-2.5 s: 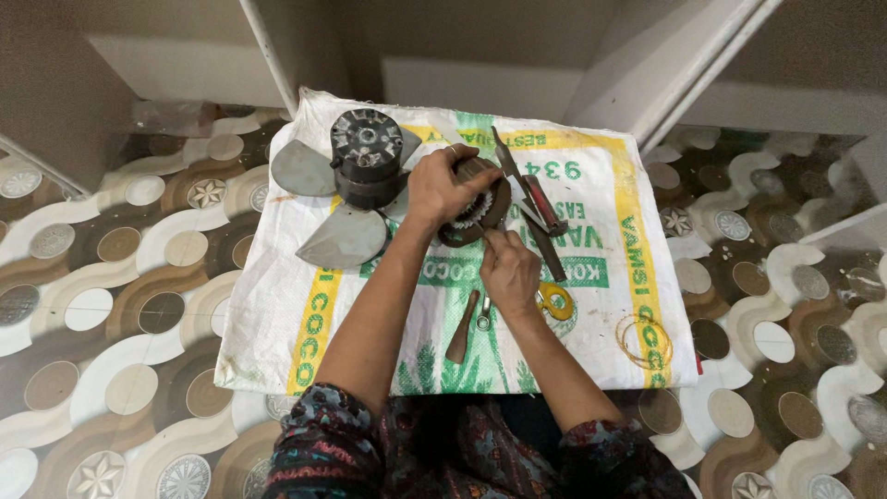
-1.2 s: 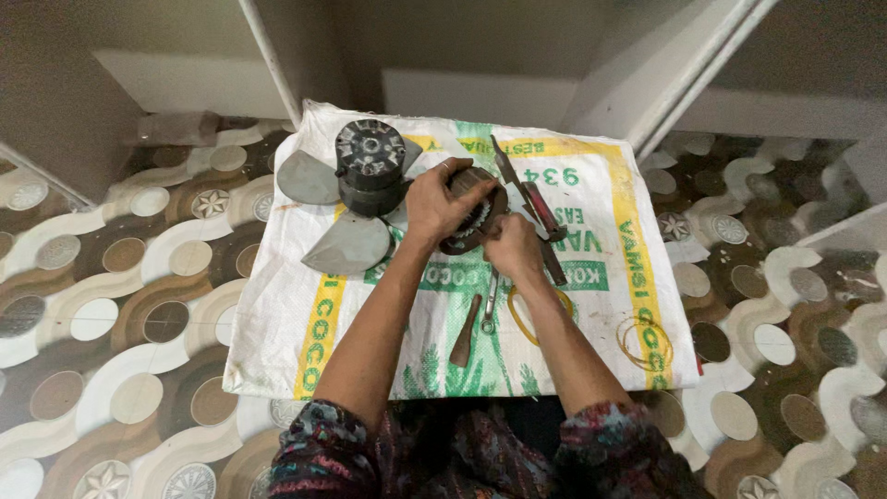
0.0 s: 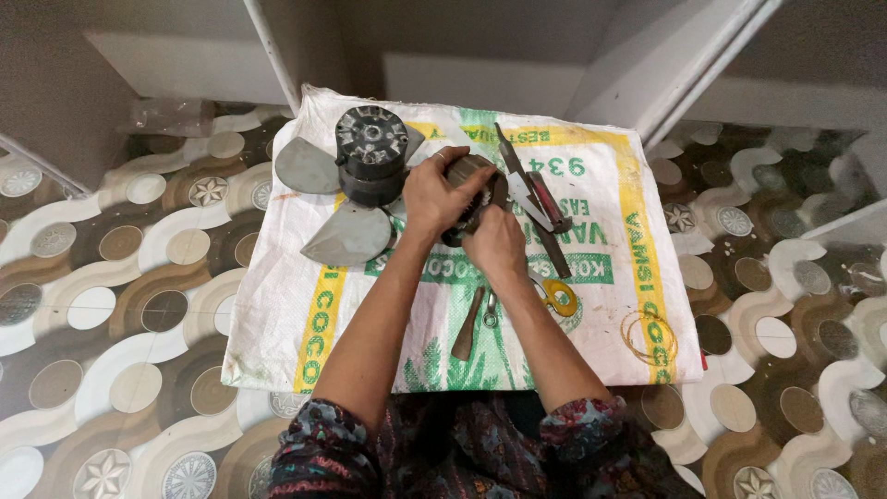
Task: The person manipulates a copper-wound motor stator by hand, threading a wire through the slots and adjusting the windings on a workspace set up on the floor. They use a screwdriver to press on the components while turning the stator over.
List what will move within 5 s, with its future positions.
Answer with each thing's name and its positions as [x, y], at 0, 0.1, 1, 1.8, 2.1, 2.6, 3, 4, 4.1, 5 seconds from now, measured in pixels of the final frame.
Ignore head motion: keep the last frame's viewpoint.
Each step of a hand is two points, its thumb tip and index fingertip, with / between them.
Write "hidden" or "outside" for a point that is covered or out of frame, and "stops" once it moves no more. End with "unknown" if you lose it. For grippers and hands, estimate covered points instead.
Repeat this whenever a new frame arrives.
silver ring spanner: [492, 302] [492, 302] [492, 302] [492, 302] [492, 302] hidden hidden hidden hidden [509, 261]
left hand: [492, 171]/[464, 152] [490, 175]/[464, 152] [486, 176]/[463, 153] [480, 170]/[457, 152] [482, 170]/[457, 150] [484, 172]/[458, 150] [482, 171]/[458, 150] [485, 171]/[461, 152] [486, 172]/[461, 151] [487, 177]/[479, 171]
right hand: [472, 239]/[482, 229] [473, 239]/[482, 229] [483, 238]/[480, 228] [470, 235]/[474, 225] [471, 236]/[476, 229] [471, 231]/[477, 230] [468, 229]/[473, 233] [476, 231]/[475, 227] [481, 234]/[477, 228] [494, 211]/[490, 210]

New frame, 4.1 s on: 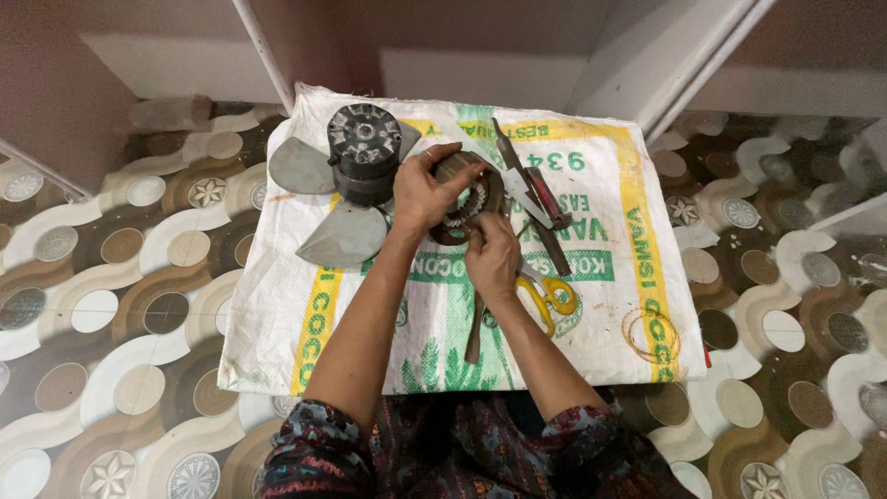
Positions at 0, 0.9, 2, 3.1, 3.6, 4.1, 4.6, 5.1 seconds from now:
silver ring spanner: hidden [498, 260] [503, 252] [470, 270] stops
rusty flat chisel: [474, 331] [474, 331] [474, 331] [474, 331] [474, 331] [474, 331] [474, 331] [458, 323]
yellow-handled scissors: [534, 281] [534, 281] [534, 281] [534, 281] [520, 267] [482, 275] [474, 294] [474, 294]
left hand: [480, 169]/[456, 148] [481, 174]/[473, 168] [493, 240]/[473, 185] [418, 159]/[455, 168] [421, 158]/[443, 167] [421, 165]/[434, 156] [423, 160]/[451, 167] [430, 163]/[457, 162]
right hand: [477, 232]/[472, 226] [490, 208]/[485, 208] [505, 216]/[504, 222] [538, 202]/[537, 196] [480, 240]/[483, 216] [472, 222]/[464, 206] [460, 288]/[474, 273] [461, 308]/[482, 292]

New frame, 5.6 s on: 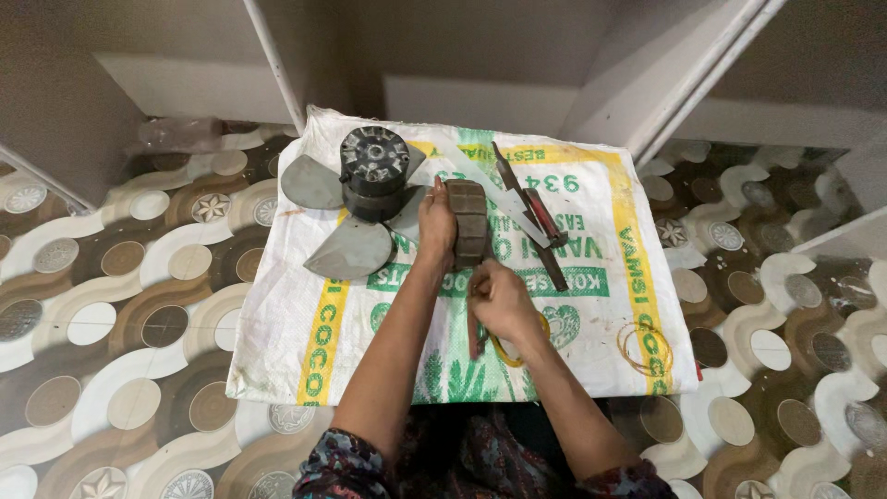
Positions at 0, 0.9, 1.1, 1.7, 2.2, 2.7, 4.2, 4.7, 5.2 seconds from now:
rusty flat chisel: [473, 326] [479, 198] [476, 211] [474, 213] [477, 204] [481, 198] hidden hidden hidden
left hand: [437, 181]/[453, 180] [451, 179]/[471, 196] [448, 178]/[460, 184] [448, 177]/[470, 198] [453, 187]/[474, 198] [445, 181]/[452, 198] [484, 222]/[460, 215] [477, 223]/[459, 209] [475, 225]/[461, 213]
right hand: [476, 297]/[475, 285] [489, 199]/[472, 187] [484, 203]/[468, 193] [484, 208]/[465, 199] [487, 201]/[482, 199] [489, 199]/[487, 192] [498, 223]/[476, 205] [496, 230]/[471, 202] [481, 221]/[467, 206]

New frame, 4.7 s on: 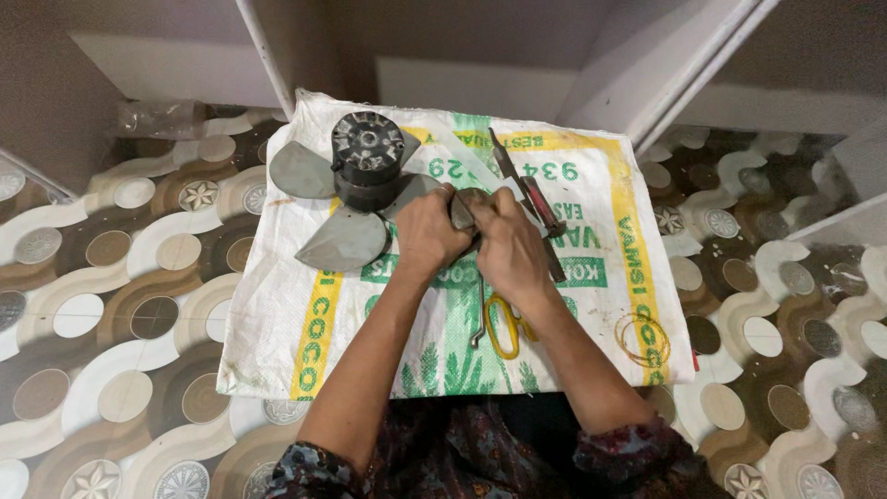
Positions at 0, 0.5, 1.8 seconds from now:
right hand: [492, 222]/[466, 194] [477, 213]/[463, 198] [492, 234]/[480, 206]

